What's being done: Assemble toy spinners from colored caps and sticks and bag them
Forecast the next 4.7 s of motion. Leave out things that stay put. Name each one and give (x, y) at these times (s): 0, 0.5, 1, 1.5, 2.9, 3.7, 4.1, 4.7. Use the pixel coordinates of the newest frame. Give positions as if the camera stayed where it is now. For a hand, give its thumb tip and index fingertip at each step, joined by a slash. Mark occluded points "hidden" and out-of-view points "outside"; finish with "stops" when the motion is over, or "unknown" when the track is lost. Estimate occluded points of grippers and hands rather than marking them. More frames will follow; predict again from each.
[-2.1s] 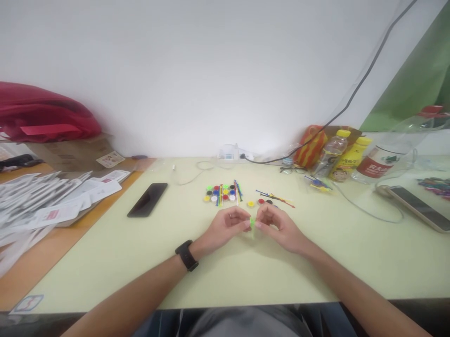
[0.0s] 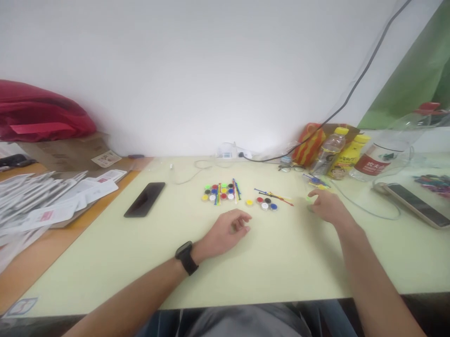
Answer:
yellow cap: (249, 202) (250, 202) (248, 218) (248, 224) (246, 221) (249, 218) stops
yellow stick: (278, 198) (278, 198) (278, 198) (277, 195) (246, 222) (252, 226) (251, 223) (252, 221)
left hand: (250, 228)/(252, 223) (250, 229)/(256, 206) (247, 223)/(253, 221) (249, 229)/(250, 225) (249, 225)/(250, 222) (249, 221)/(248, 217) (248, 221)/(246, 217) (250, 223)/(249, 220)
right hand: (314, 208)/(308, 200) (289, 201)/(284, 193) (283, 201)/(280, 202) (282, 199)/(276, 196) (257, 224)/(257, 228) (264, 215)/(257, 201) (264, 214)/(278, 234) (256, 222)/(256, 220)

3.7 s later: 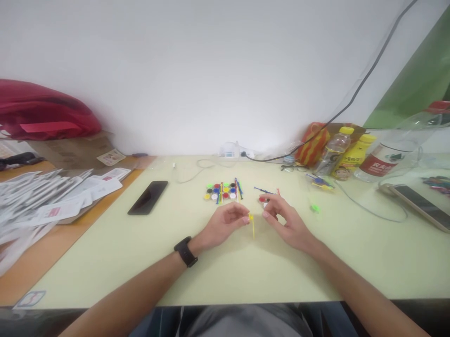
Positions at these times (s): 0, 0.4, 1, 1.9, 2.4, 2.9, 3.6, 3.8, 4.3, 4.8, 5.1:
right hand: (265, 214)/(259, 200) (265, 213)/(280, 234) (257, 221)/(258, 219) (255, 222)/(257, 219) (265, 206)/(263, 192) (257, 219)/(262, 218) (264, 208)/(270, 187) (268, 209)/(272, 241) (266, 205)/(262, 225) (258, 216)/(263, 219) (255, 221)/(259, 221)

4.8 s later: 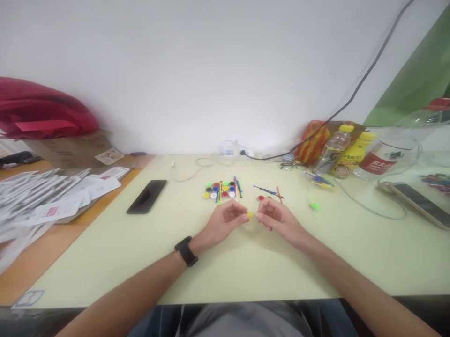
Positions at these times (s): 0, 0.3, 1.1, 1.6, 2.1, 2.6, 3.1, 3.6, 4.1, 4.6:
yellow cap: (250, 214) (252, 217) (289, 205) (301, 200) (301, 202) (306, 204) stops
yellow stick: hidden (252, 220) (288, 206) (302, 200) (301, 202) hidden hidden hidden hidden hidden
blue stick: (266, 188) (266, 188) (266, 188) (266, 188) (266, 188) (266, 188) (266, 188) (271, 184) (287, 187) (285, 199)
left hand: (249, 218)/(247, 214) (252, 221)/(249, 217) (251, 219)/(250, 216) (251, 222)/(250, 219) (252, 223)/(251, 223) stops
right hand: (257, 214)/(262, 217) (254, 219)/(258, 220) (282, 203)/(282, 203) (309, 206)/(306, 205) (305, 205)/(308, 208) (300, 197)/(302, 194) (276, 201)/(269, 200) (277, 197)/(275, 193) (301, 189)/(297, 186) (298, 196)/(293, 194)

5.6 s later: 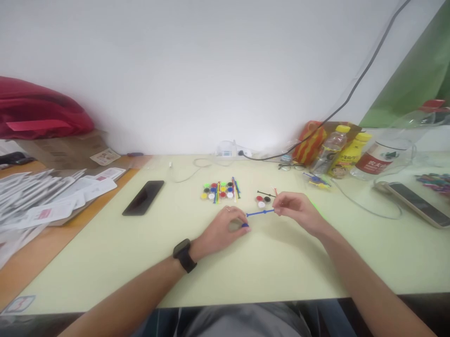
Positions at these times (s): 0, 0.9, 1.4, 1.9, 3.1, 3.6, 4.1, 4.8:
blue stick: (263, 213) (242, 218) (242, 220) (249, 219) (250, 220) (249, 216) (246, 214) (233, 203)
blue cap: (245, 226) (243, 215) (243, 217) (248, 216) (249, 217) (247, 214) (245, 213) (233, 202)
left hand: (249, 230)/(247, 227) (247, 221)/(248, 216) (247, 223)/(245, 219) (247, 220)/(246, 213) (248, 223)/(246, 215) (248, 218)/(245, 213) (244, 214)/(244, 209) (233, 201)/(234, 205)
right hand: (274, 210)/(275, 210) (255, 218)/(256, 220) (255, 217)/(255, 220) (262, 210)/(258, 206) (254, 217)/(253, 212) (262, 214)/(276, 235) (259, 212)/(266, 220) (263, 205)/(269, 213)

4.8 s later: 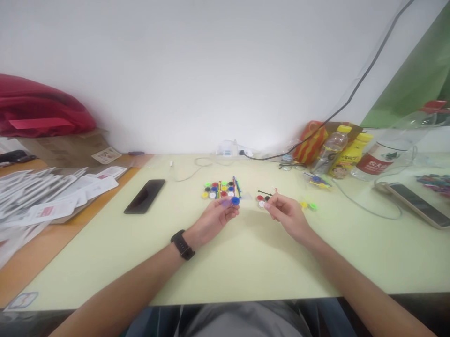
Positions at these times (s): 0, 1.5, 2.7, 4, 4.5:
blue stick: (235, 201) (251, 217) (257, 210) (319, 223) (318, 228)
blue cap: (235, 201) (250, 216) (257, 209) (319, 223) (318, 228)
left hand: (235, 199)/(235, 204) (252, 222)/(248, 210) (243, 207)/(251, 221) (249, 215)/(252, 225) (250, 217)/(252, 226)
right hand: (265, 204)/(271, 212) (252, 222)/(250, 221) (260, 213)/(257, 211) (323, 225)/(318, 221) (327, 233)/(320, 225)

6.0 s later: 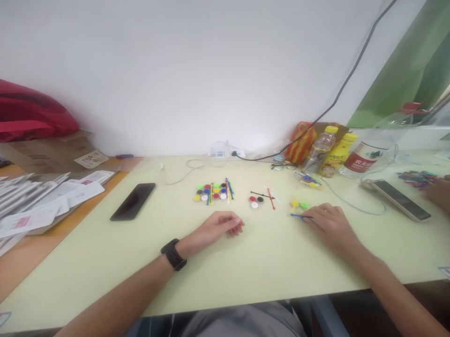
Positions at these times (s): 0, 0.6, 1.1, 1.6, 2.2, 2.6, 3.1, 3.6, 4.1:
red stick: (271, 198) (271, 198) (271, 198) (271, 198) (269, 198) (268, 198) (266, 198) (264, 196) (264, 191)
black stick: (262, 195) (262, 195) (262, 195) (262, 195) (262, 195) (257, 193) (257, 191) stops
right hand: (307, 221)/(304, 218) (310, 220)/(306, 217) (307, 214)/(304, 213) (312, 212)/(311, 208) (268, 198)/(270, 197) (251, 199)/(259, 201) (267, 192)/(261, 193) (264, 199)/(258, 195) (271, 193)/(265, 193)

